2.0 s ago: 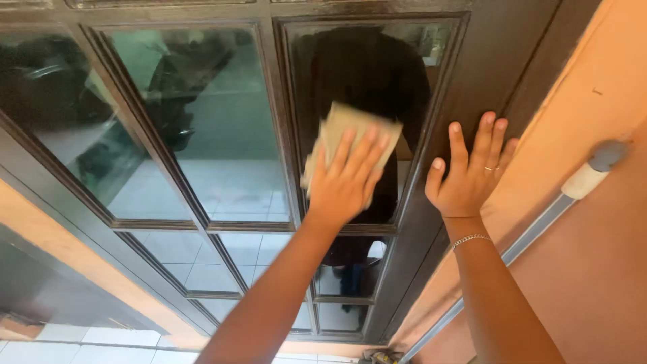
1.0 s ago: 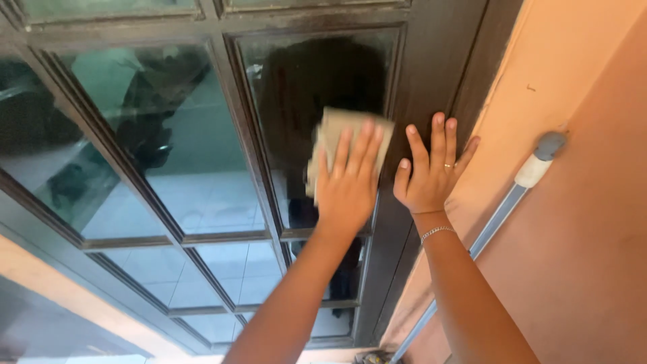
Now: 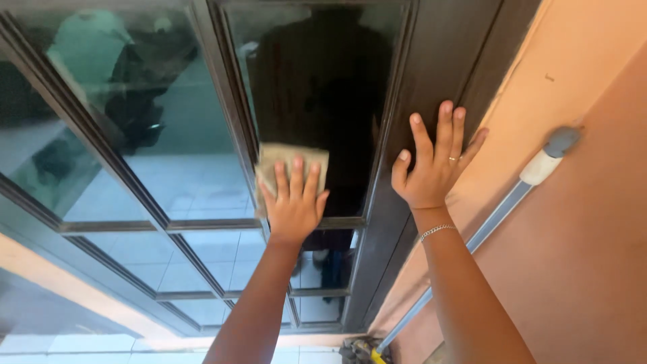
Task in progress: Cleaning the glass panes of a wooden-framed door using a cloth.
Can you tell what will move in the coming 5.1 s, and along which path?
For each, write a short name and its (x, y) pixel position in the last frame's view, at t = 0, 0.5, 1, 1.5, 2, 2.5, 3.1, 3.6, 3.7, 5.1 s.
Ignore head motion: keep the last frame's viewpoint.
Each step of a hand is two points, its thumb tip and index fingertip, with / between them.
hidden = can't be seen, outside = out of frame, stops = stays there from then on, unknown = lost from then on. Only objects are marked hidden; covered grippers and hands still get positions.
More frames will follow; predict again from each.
beige cleaning cloth: (291, 176) (328, 200) (348, 66) (322, 222) (281, 181) (305, 127) (337, 59) (334, 209) (310, 156) (337, 217)
left hand: (327, 191)/(315, 163) (352, 225)/(363, 202) (386, 72)/(393, 25) (318, 239)/(336, 217) (301, 193)/(287, 162) (333, 145)/(323, 106) (366, 81)/(360, 29) (341, 215)/(357, 195) (314, 170)/(323, 142) (341, 231)/(358, 210)

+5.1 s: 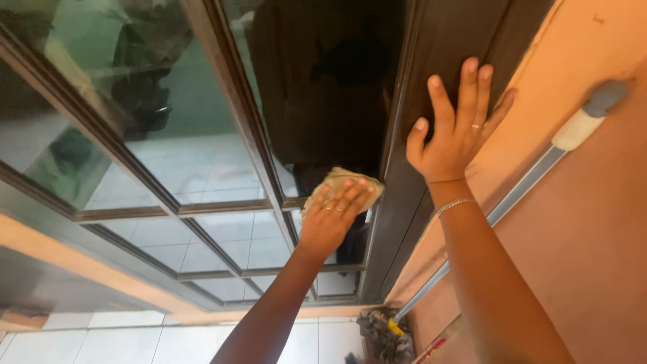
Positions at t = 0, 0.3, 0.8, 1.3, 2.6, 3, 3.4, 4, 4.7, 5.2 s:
beige cleaning cloth: (345, 193) (351, 45) (258, 40) (301, 218) (197, 182) (191, 119) (178, 53) (155, 50) (125, 83) (53, 94)
left hand: (350, 208)/(367, 186) (384, 69)/(385, 4) (290, 58)/outside (306, 230)/(305, 205) (3, 242)/(3, 181) outside (4, 164)/outside (5, 161)/outside (3, 163)/outside outside
right hand: (425, 113)/(434, 75) (427, 116)/(436, 79) (427, 116)/(434, 80) (424, 125)/(432, 85) (173, 204)/(247, 160) (164, 143)/(167, 101) (154, 65)/(165, 15) (125, 44)/outside (104, 98)/(101, 51) (69, 119)/(6, 102)

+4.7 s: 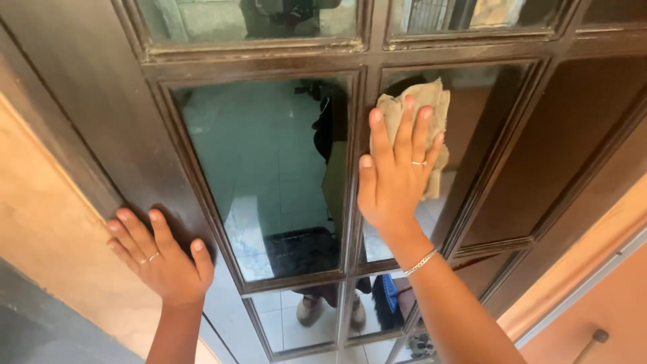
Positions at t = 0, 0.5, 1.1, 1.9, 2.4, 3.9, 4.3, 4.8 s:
beige cleaning cloth: (412, 136) (335, 153) (286, 211) (299, 108) (438, 133) (424, 254) (433, 247) (407, 289)
left hand: (195, 235)/(152, 207) (184, 236)/(139, 208) (160, 247)/(128, 217) (162, 245)/(128, 215) (167, 243)/(133, 212) (170, 236)/(132, 208) (169, 231)/(131, 204) (167, 233)/(131, 202)
right hand: (373, 153)/(384, 110) (319, 177)/(295, 164) (297, 189)/(231, 225) (247, 128)/(249, 74) (400, 135)/(411, 100) (407, 266)/(412, 240) (422, 258)/(422, 235) (427, 283)/(417, 266)

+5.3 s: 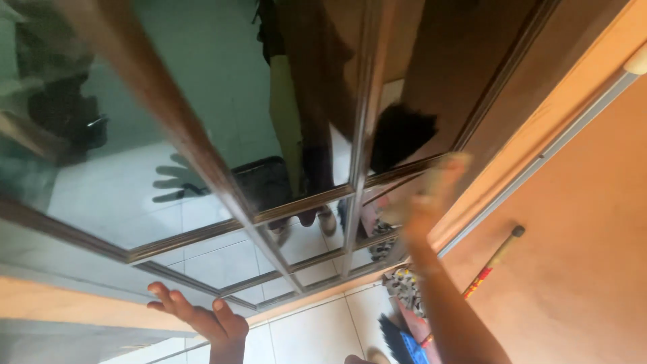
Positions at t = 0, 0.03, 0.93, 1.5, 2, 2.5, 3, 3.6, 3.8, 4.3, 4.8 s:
beige cleaning cloth: (437, 184) (418, 178) (393, 196) (368, 212) (393, 232) (388, 230) (395, 207) (377, 239) (395, 211) (382, 240) (391, 199)
left hand: (214, 300)/(170, 291) (219, 301)/(177, 290) (278, 281)/(247, 270) (281, 240)/(246, 225) (262, 199)/(241, 179) (261, 197)/(237, 179) (264, 195)/(240, 175) (265, 193)/(239, 172) (270, 192)/(246, 169) (277, 197)/(250, 171) (280, 201)/(253, 177)
right hand: (408, 198)/(434, 173) (392, 195)/(418, 171) (370, 206)/(387, 191) (345, 226)/(351, 209) (390, 242)/(374, 238) (381, 225)/(402, 224) (379, 196)/(406, 196) (382, 246)/(365, 247) (403, 219)/(386, 211) (391, 246)/(373, 245) (382, 210)/(371, 200)

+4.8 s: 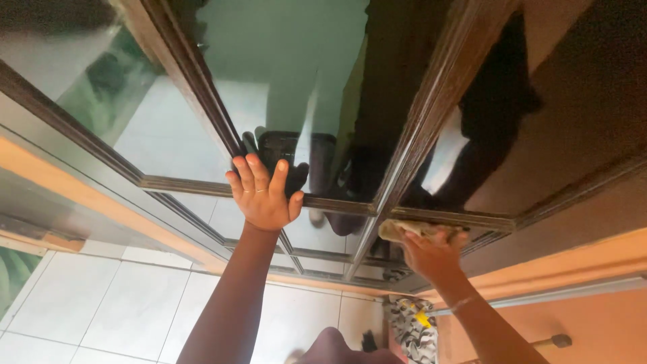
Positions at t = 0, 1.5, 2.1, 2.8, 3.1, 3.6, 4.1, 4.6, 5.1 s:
beige cleaning cloth: (420, 234) (345, 239) (321, 241) (324, 221) (291, 225) (320, 238) (326, 255) (317, 239) (291, 224)
left hand: (297, 193)/(280, 160) (155, 191)/(116, 166) (135, 183)/(108, 161) (135, 176)/(107, 151) (133, 175)/(107, 148) (135, 173)/(109, 147) (145, 174)/(117, 148) (145, 177)/(118, 151) (142, 173)/(115, 147)
right hand: (405, 240)/(397, 226) (333, 244)/(345, 229) (306, 238)/(338, 238) (308, 222)/(338, 226) (275, 232)/(292, 224) (338, 238)/(329, 225) (335, 247)/(351, 248) (311, 235)/(334, 245) (292, 219)/(312, 215)

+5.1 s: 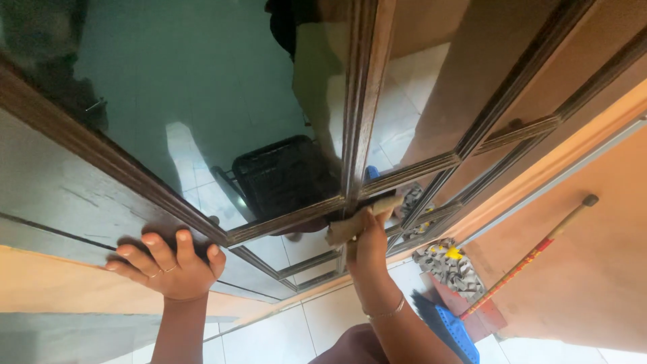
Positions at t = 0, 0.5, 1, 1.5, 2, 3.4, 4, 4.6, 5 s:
beige cleaning cloth: (362, 220) (376, 237) (380, 213) (327, 226) (305, 261) (290, 256) (315, 238) (295, 264) (278, 254)
right hand: (366, 214)/(373, 203) (374, 228)/(391, 223) (382, 216)/(397, 198) (316, 235)/(307, 225) (311, 261)/(282, 268) (286, 270)/(277, 267) (314, 242)/(297, 238) (295, 274)/(283, 271) (266, 263)/(259, 249)

